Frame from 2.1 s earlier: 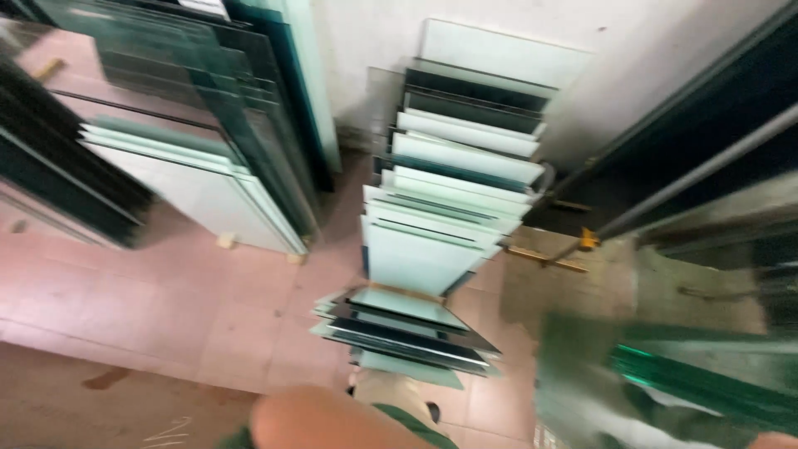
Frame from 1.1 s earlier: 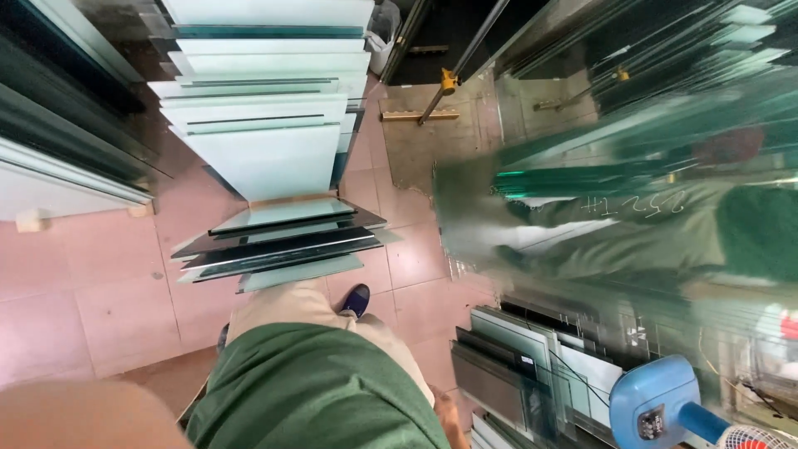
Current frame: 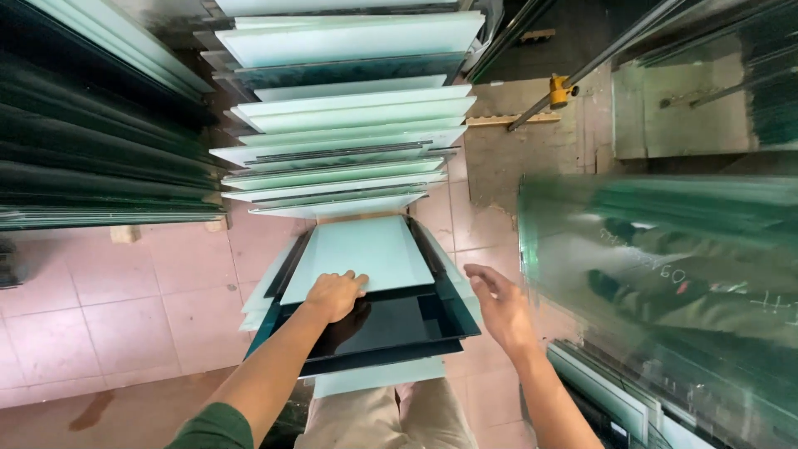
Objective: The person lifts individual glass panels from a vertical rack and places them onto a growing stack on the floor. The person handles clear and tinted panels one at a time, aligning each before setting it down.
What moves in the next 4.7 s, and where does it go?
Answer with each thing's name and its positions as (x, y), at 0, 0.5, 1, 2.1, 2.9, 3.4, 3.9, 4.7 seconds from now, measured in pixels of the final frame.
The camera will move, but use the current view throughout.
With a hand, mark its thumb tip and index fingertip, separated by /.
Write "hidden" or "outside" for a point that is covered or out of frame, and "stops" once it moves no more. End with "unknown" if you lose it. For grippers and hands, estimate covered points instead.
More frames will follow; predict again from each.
small frosted glass panel: (359, 256) (358, 238) (352, 238) (338, 213) hidden hidden hidden hidden
grey tinted glass panel: hidden (372, 268) (372, 268) (372, 248) (368, 232) (372, 230) (372, 226) (363, 212)
bunch of dark tinted glass panels: (372, 322) (372, 322) (372, 322) (372, 322) (372, 322) (372, 322) (372, 322) (373, 290)
left hand: (361, 290)/(363, 283) (334, 252)/(352, 245) (335, 261)/(359, 248) (396, 279)/(401, 270) (341, 244)/(357, 239) (345, 246)/(362, 241) (344, 242)/(362, 237) (358, 360)/(362, 335)
right hand: (476, 280)/(465, 269) (378, 384)/(382, 329) (391, 380)/(381, 332) (390, 382)/(381, 331) (387, 380)/(378, 331) (387, 378)/(380, 329) (388, 381)/(380, 333) (384, 355)/(381, 330)

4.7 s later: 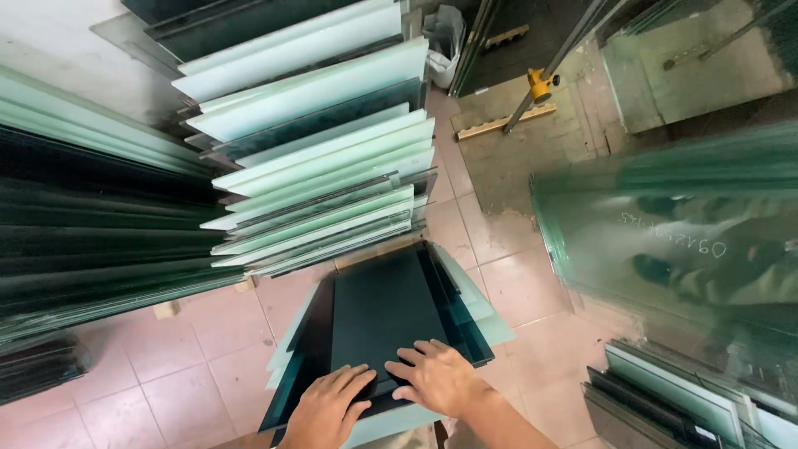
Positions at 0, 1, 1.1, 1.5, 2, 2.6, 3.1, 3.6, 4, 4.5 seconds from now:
bunch of dark tinted glass panels: (380, 324) (368, 299) (369, 296) (362, 291) (360, 293) (362, 291) (356, 283) (353, 273) (331, 246) (345, 260)
left hand: (371, 401)/(374, 373) (330, 345)/(347, 322) (336, 348)/(350, 319) (309, 336)/(331, 315) (300, 342)/(320, 324) (317, 350)/(335, 325) (308, 331)/(327, 310) (310, 322)/(328, 296) (290, 279)/(294, 261) (371, 290)/(360, 252)
right hand: (394, 392)/(389, 366) (412, 313)/(387, 303) (420, 311)/(391, 302) (411, 313)/(380, 301) (385, 322)/(370, 312) (395, 314)/(381, 311) (397, 295)/(382, 302) (397, 287)/(374, 285) (421, 251)/(422, 232) (415, 345)/(422, 332)

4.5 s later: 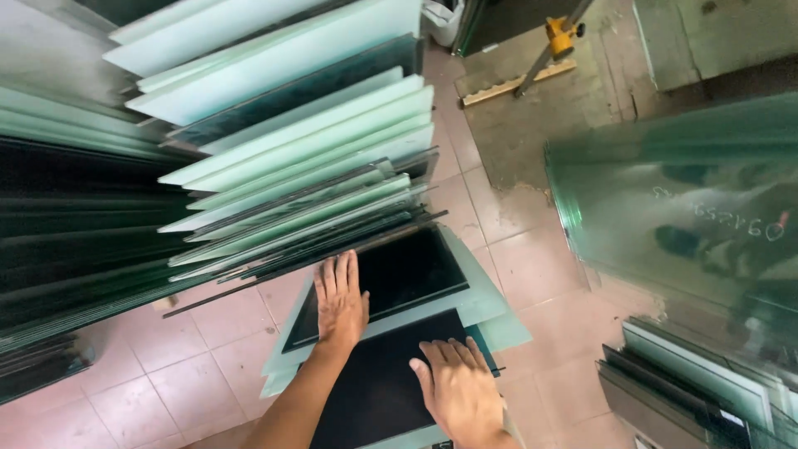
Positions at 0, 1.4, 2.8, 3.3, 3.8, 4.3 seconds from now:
small blue tinted glass panel: (380, 277) (364, 270) (364, 239) stops
small black glass panels: (384, 289) (384, 289) (372, 321) (364, 326) (357, 325) (356, 312)
wide frosted glass panel: (405, 313) (405, 313) (383, 323) (369, 326) (367, 326) (365, 319)
dark-backed mirror panel: (387, 380) (387, 380) (376, 395) (364, 391) (370, 381) (352, 368)
bunch of pale green frosted panels: (501, 331) (501, 331) (503, 374) (488, 379) (483, 377) (263, 413)
left hand: (366, 293)/(351, 252) (343, 300)/(361, 281) outside/(372, 399) (370, 435)/(369, 402) (367, 423)/(367, 390) (362, 407)/(372, 373)
right hand: (416, 363)/(424, 345) (416, 375)/(431, 370) outside/(381, 403) (434, 426)/(383, 393) (433, 423)/(382, 391) (433, 403)/(400, 353)

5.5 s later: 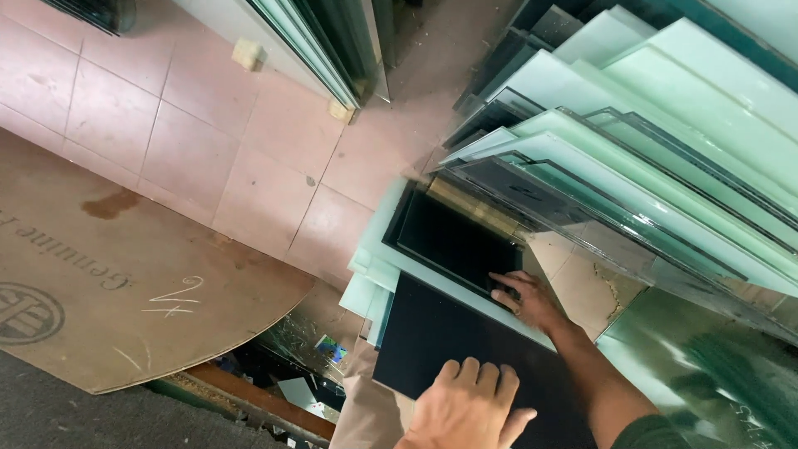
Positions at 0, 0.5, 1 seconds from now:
left hand: (537, 416)/(503, 378) (516, 411)/(490, 392) (507, 403)/(488, 396)

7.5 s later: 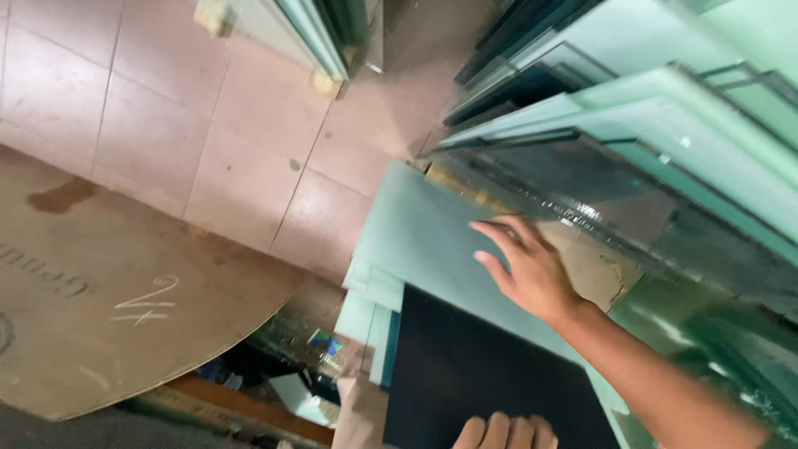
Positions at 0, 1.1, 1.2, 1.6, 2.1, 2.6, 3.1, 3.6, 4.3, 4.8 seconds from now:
wide frosted glass panel: (455, 249) (497, 232) (498, 226) (480, 252) (497, 236) (508, 235) (436, 155) stops
dark-backed mirror panel: (486, 374) (486, 374) (486, 374) (486, 374) (486, 374) (486, 374) (486, 374) (534, 281) (550, 289) (559, 262)
left hand: (527, 421)/(528, 437) (534, 427)/(529, 447) (539, 428)/(531, 445) (535, 428)/(530, 435) (534, 432)/(526, 431) (546, 436)/(527, 427) (553, 430)/(537, 435) (608, 372)/(612, 372) (587, 370)/(590, 358) (694, 408)/(720, 398)
right hand: (480, 253)/(474, 225) (454, 258)/(487, 219) (495, 254)/(509, 235) (534, 308)/(519, 280) (545, 285)/(532, 256) (565, 288)/(550, 261) (600, 307)/(584, 283) (664, 403)/(646, 371) (679, 411)/(646, 367) (717, 378)/(701, 349)

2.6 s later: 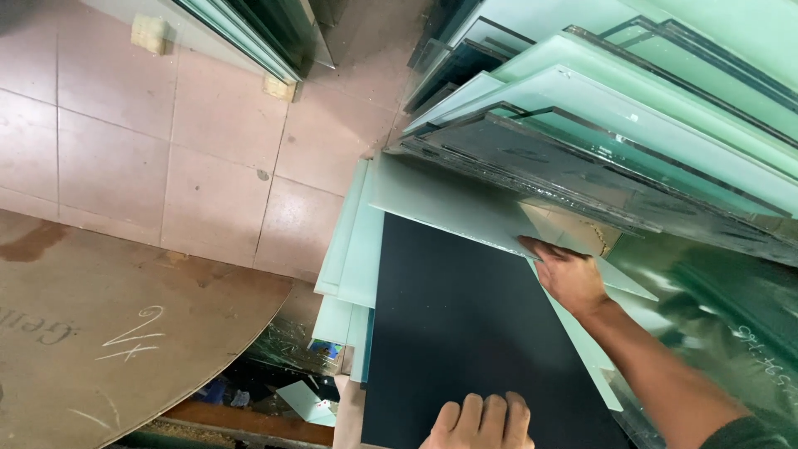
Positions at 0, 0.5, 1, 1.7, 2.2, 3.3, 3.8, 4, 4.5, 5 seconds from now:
wide frosted glass panel: (480, 218) (393, 151) stops
dark-backed mirror panel: (471, 327) (471, 327) (496, 265) (513, 270) (517, 242) (555, 193) stops
bunch of pale green frosted panels: (353, 249) (353, 249) (353, 249) (353, 249) (353, 249) (431, 260) (451, 248) (453, 243) (463, 245) (483, 236)
left hand: (527, 414)/(509, 407) (529, 408)/(515, 415) (569, 345)/(573, 345) (552, 345)/(553, 333) (634, 374)/(659, 360) (357, 292)/(377, 300) (399, 245)/(409, 249) (392, 239)/(410, 247) (397, 244)/(406, 253) (410, 233)/(422, 245)
right hand: (541, 262)/(523, 238) (565, 279)/(547, 258) (636, 363)/(615, 335) (639, 373)/(607, 334) (672, 335)/(654, 310) (500, 338)/(494, 313) (529, 298)/(523, 269) (552, 292)/(540, 267) (551, 298)/(543, 279) (559, 292)/(553, 274)

